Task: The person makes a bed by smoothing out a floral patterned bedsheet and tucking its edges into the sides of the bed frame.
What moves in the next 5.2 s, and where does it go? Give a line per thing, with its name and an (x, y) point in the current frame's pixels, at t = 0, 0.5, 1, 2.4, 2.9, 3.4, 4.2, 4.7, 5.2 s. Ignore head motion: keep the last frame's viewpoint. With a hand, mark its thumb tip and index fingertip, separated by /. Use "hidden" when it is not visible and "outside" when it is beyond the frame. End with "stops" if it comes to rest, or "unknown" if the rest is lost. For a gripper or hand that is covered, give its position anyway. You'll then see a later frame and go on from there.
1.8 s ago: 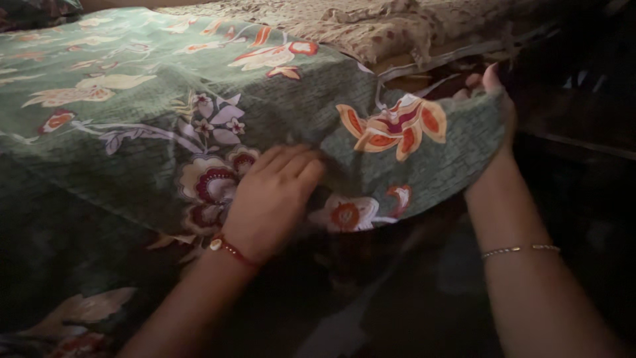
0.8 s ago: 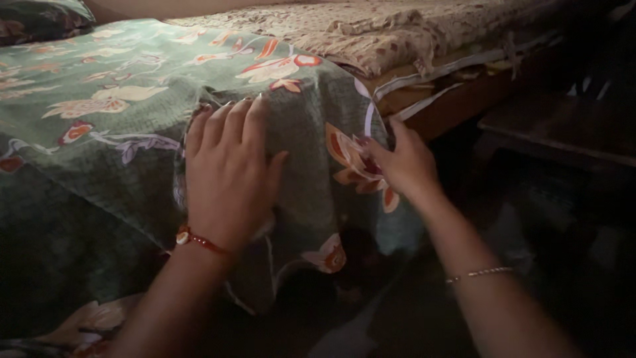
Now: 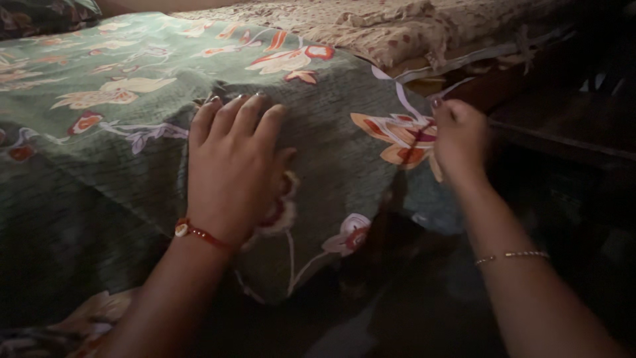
green floral bedsheet: (184, 124) (186, 124) (182, 126) (204, 127) (201, 124) (212, 125) (218, 127) stops
left hand: (289, 151)/(280, 108) (313, 142)/(273, 68) (352, 216)/(332, 197) (334, 171)/(311, 171) (314, 175)/(311, 172) (316, 173)/(312, 165) (345, 190)/(350, 148) (352, 189)/(340, 144) (342, 195)/(317, 157)
right hand: (433, 104)/(433, 107) (340, 131)/(342, 80) (355, 156)/(359, 141) (339, 146)/(339, 131) (323, 146)/(338, 159) (396, 120)/(408, 111) (359, 148)/(357, 133) (335, 158)/(345, 154) (357, 132)/(357, 123)

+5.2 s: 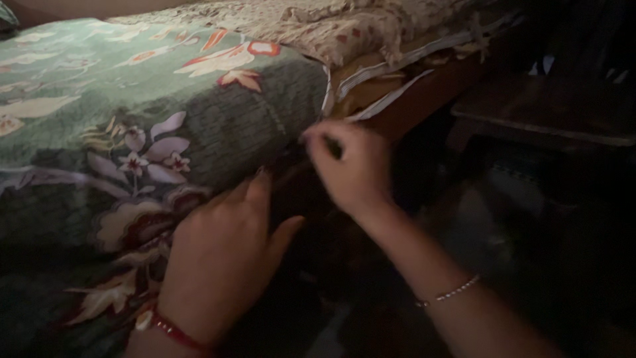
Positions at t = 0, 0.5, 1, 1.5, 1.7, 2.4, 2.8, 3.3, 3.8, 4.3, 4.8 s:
green floral bedsheet: (124, 154) (120, 152) (112, 153) (113, 152) (115, 152) (112, 152) (111, 156) (114, 154) (102, 157) (18, 183) (10, 188)
left hand: (297, 221)/(262, 178) (293, 227)/(271, 179) (294, 234)/(269, 175) (294, 235)/(270, 175) (294, 238)/(277, 170) (292, 249)/(279, 170) (292, 254)/(278, 172) (282, 235)/(266, 179) (275, 251)/(263, 189) (138, 226)/(64, 158) (129, 207)/(108, 195)
right hand: (310, 141)/(309, 130) (288, 115)/(323, 69) (320, 138)/(325, 128) (281, 159)/(307, 165) (284, 155)/(298, 154) (304, 98)/(316, 75) (321, 109)/(330, 89) (328, 66)/(310, 83) (319, 80)/(289, 80) (149, 160)/(168, 88) (172, 218)/(149, 187)

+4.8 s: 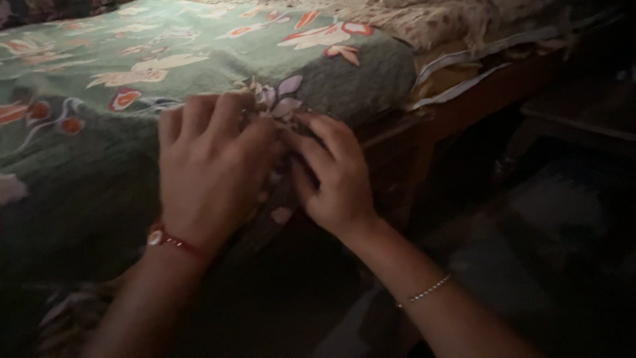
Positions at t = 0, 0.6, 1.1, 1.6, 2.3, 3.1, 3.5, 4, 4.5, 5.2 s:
green floral bedsheet: (204, 114) (195, 116) (210, 113) (236, 103) (230, 103) (241, 102) (235, 108) (237, 104) (247, 98) (259, 93)
left hand: (276, 141)/(266, 129) (297, 153)/(278, 152) (295, 153)/(286, 163) (350, 164)/(341, 157) (369, 184)/(355, 133) (372, 180)/(354, 134) (369, 179)/(352, 135) (347, 184)/(356, 141) (392, 203)/(382, 149) (382, 158)/(369, 127)
right hand: (293, 160)/(286, 130) (297, 154)/(302, 142) (299, 150)/(303, 145) (336, 165)/(338, 145) (356, 135)/(369, 140) (369, 127)/(381, 138) (360, 136)/(371, 142) (359, 134)/(370, 137) (373, 156)/(366, 138) (401, 82)/(419, 39)

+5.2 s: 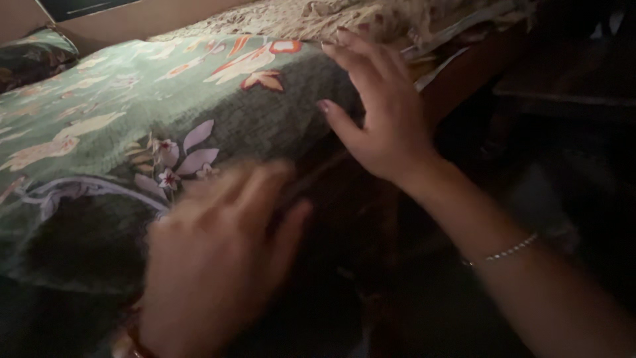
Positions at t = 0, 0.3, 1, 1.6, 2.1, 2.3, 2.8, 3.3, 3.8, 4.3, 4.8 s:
green floral bedsheet: (134, 164) (134, 165) (131, 170) (77, 183) (41, 207) (19, 214) (31, 203) outside outside (1, 237) outside
left hand: (306, 208)/(283, 174) (272, 141)/(217, 93) (229, 156)/(227, 97) (228, 280)/(208, 215) (141, 295)/(134, 259) (132, 279)/(127, 263) (123, 290)/(111, 263) (47, 327)/(47, 295) (52, 342)/(34, 334) (5, 357)/(3, 323) outside/(18, 339)
right hand: (328, 104)/(333, 52) (323, 125)/(348, 65) (353, 81)/(331, 103) (190, 201)/(177, 99) (206, 279)/(144, 219) (187, 260)/(157, 237) (163, 264)/(143, 226) (158, 275)/(129, 257) (158, 320)/(133, 281) (145, 296)/(126, 282) (156, 272)/(123, 261)

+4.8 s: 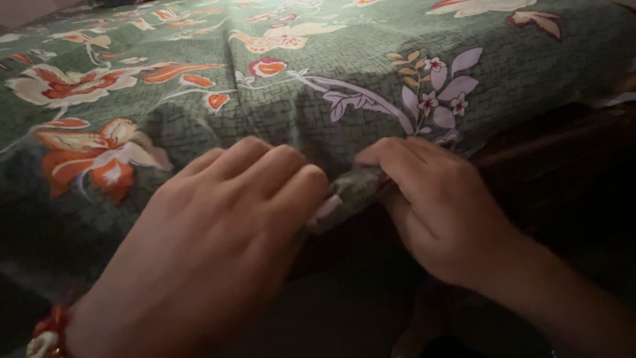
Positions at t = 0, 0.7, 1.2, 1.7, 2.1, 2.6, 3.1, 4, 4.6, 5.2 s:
left hand: (298, 218)/(296, 199) (253, 269)/(269, 230) (295, 287)/(274, 234) (199, 145)/(181, 149) (172, 175)/(162, 174) (320, 225)/(340, 148) (311, 206)/(314, 190) (315, 229)/(317, 205) (320, 202)/(312, 183) (323, 202)/(304, 201)
right hand: (388, 186)/(366, 164) (360, 209)/(352, 193) (354, 272)/(334, 218) (343, 261)/(337, 225) (350, 251)/(344, 213) (368, 211)/(351, 125) (395, 178)/(371, 165) (374, 223)/(362, 189) (362, 220)/(360, 179) (376, 192)/(370, 172)

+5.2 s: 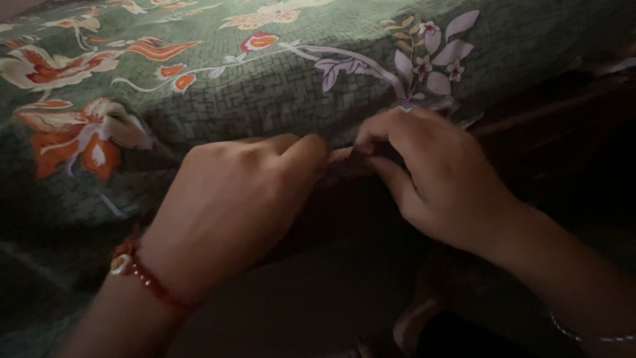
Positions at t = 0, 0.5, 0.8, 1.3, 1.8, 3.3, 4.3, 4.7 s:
green floral bedsheet: (273, 89) (273, 91) (272, 92) (268, 93) (271, 85) (277, 89) (284, 79) (275, 84)
left hand: (319, 172)/(300, 172) (304, 207)/(297, 202) (319, 216)/(310, 191) (344, 213)/(309, 197) (298, 206)/(295, 199) (379, 233)/(348, 154) (280, 223)/(281, 111) (260, 210)/(253, 175)
right hand: (373, 164)/(366, 143) (376, 186)/(357, 158) (346, 211)/(345, 163) (348, 212)/(348, 181) (314, 218)/(348, 183) (347, 184)/(359, 149) (319, 182)/(336, 70) (295, 203)/(275, 147)

